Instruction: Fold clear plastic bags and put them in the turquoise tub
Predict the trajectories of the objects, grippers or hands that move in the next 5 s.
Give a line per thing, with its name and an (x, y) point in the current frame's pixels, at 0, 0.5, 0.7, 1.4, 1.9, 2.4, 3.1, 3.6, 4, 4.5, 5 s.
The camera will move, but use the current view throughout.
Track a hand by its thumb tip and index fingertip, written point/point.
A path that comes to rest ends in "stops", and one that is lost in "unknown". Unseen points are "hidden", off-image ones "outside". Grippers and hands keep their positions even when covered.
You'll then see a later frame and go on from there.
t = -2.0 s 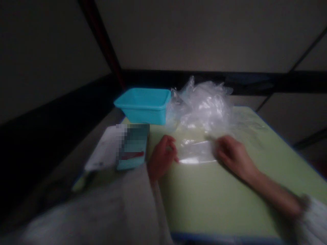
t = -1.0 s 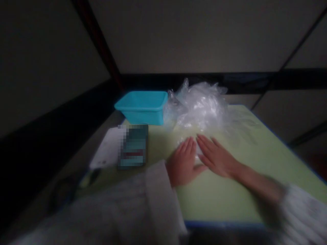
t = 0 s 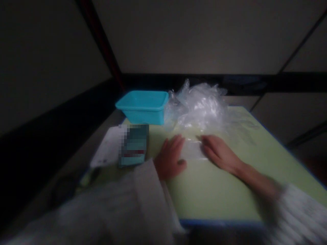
folded clear plastic bag: (193, 150) (195, 157) (197, 157) (195, 154) (197, 157) (196, 157) (197, 157) (198, 157) (198, 153) (196, 150) (192, 150)
left hand: (181, 161)/(185, 140) (175, 150)/(180, 136) (191, 173)/(194, 159) (202, 200)/(207, 171) (199, 185)/(198, 159) (195, 176)/(192, 152) (194, 183)/(195, 170) (192, 167)/(195, 169) (190, 161)/(188, 166) (185, 155)/(185, 139) (185, 153)/(184, 138)
right hand: (205, 149)/(200, 139) (212, 157)/(213, 161) (214, 156)/(214, 160) (212, 160)/(214, 161) (216, 159)/(213, 162) (214, 164)/(215, 167) (215, 171)/(209, 171) (213, 171)/(207, 166) (209, 157)/(211, 158) (206, 150)/(205, 146) (195, 171)/(192, 146)

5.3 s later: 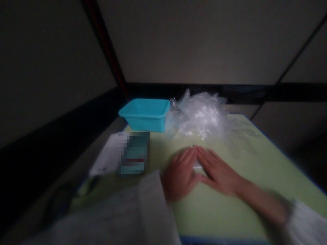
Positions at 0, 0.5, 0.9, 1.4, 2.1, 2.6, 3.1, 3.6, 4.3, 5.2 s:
folded clear plastic bag: (197, 162) (196, 162) (196, 161) (196, 160) (199, 160) (198, 160) (198, 160) (203, 159) (189, 159) (182, 155)
left hand: (200, 174)/(200, 155) (205, 182)/(197, 157) (204, 182)/(196, 156) (202, 183)/(195, 151) (199, 185)/(198, 160) (195, 176)/(193, 154) (193, 175)/(195, 156) (193, 160)/(190, 167) (175, 148)/(175, 146) unknown
right hand: (197, 180)/(193, 152) (195, 181)/(193, 153) (196, 180)/(193, 153) (201, 180)/(197, 151) (207, 183)/(200, 155) (210, 170)/(206, 167) (211, 168)/(206, 170) (209, 156)/(211, 154) (192, 154)/(197, 158) (181, 148)/(189, 153)

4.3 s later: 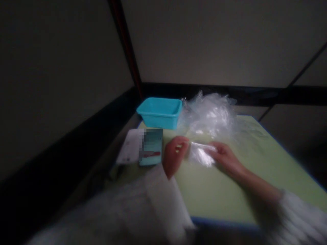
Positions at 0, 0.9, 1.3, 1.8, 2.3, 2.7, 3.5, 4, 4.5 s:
folded clear plastic bag: (201, 154) (195, 151) (201, 147) (238, 127) (219, 139) (218, 144) (214, 160) (213, 161) (212, 159)
turquoise plastic tub: (160, 112) (160, 112) (159, 104) (199, 117) (219, 137) (223, 141) (236, 155) stops
right hand: (204, 150)/(207, 154) (195, 145)/(201, 149) (202, 139)/(205, 144) (243, 117)/(243, 121) (223, 129)/(220, 122) (219, 137)/(221, 144) (217, 151)/(213, 156) (220, 159)/(206, 155) (221, 159)/(213, 160)

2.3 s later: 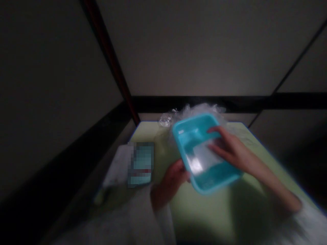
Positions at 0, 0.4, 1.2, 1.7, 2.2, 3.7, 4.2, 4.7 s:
folded clear plastic bag: (207, 155) (206, 160) (205, 176) (205, 176) (204, 173) (151, 126) hidden hidden
turquoise plastic tub: (207, 154) (211, 158) (223, 174) (223, 174) (222, 172) (153, 120) (154, 124) (155, 128)
left hand: (193, 173)/(195, 171) (194, 177)/(194, 174) (197, 190)/(200, 184) (196, 187)/(197, 183) (195, 184)/(195, 182) (146, 130)/(149, 130) unknown
right hand: (210, 146)/(208, 137) (207, 153)/(210, 160) (207, 165)/(204, 170) (212, 173)/(198, 169) (212, 173)/(204, 174) (194, 152)/(191, 147) (189, 156)/(186, 145) (218, 145)/(217, 138)

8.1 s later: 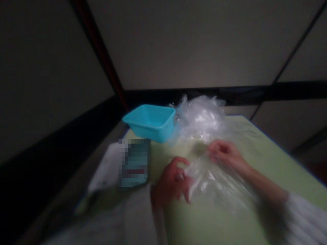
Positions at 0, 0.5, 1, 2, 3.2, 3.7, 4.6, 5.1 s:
clear plastic bag: (217, 182) (218, 185) (218, 185) (217, 178) (210, 168) (203, 172) (205, 182) (203, 180)
left hand: (193, 180)/(188, 167) (196, 180)/(191, 167) (195, 180)/(190, 167) (190, 167)/(187, 170) (169, 153)/(171, 162) (165, 150)/(167, 158) (182, 161)/(180, 152) (182, 171)/(174, 145)
right hand: (207, 150)/(211, 151) (210, 164)/(205, 156) (209, 150)/(215, 160) (211, 150)/(209, 143) (212, 145)/(217, 152) (212, 157)/(218, 162) (203, 197)/(194, 191) (205, 178)/(195, 155)

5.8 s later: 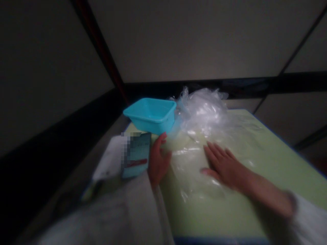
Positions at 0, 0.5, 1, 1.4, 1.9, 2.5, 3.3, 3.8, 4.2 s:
clear plastic bag: (198, 167) (199, 163) (202, 168) (204, 168) (207, 172) (223, 182) (218, 193) (220, 193) (218, 190)
left hand: (170, 153)/(168, 135) (193, 180)/(198, 163) (194, 205)/(194, 159) (185, 208)/(191, 159) (205, 209)/(206, 171) (209, 242)/(219, 197) (198, 188)/(204, 165) (200, 197)/(206, 172) (199, 198)/(205, 173)
right hand: (202, 169)/(203, 147) (201, 173)/(194, 148) (220, 203)/(194, 156) (233, 202)/(201, 156) (226, 202)/(217, 196) (216, 160)/(208, 163) (216, 152)/(204, 143) (213, 154)/(209, 135) (221, 142)/(220, 127)

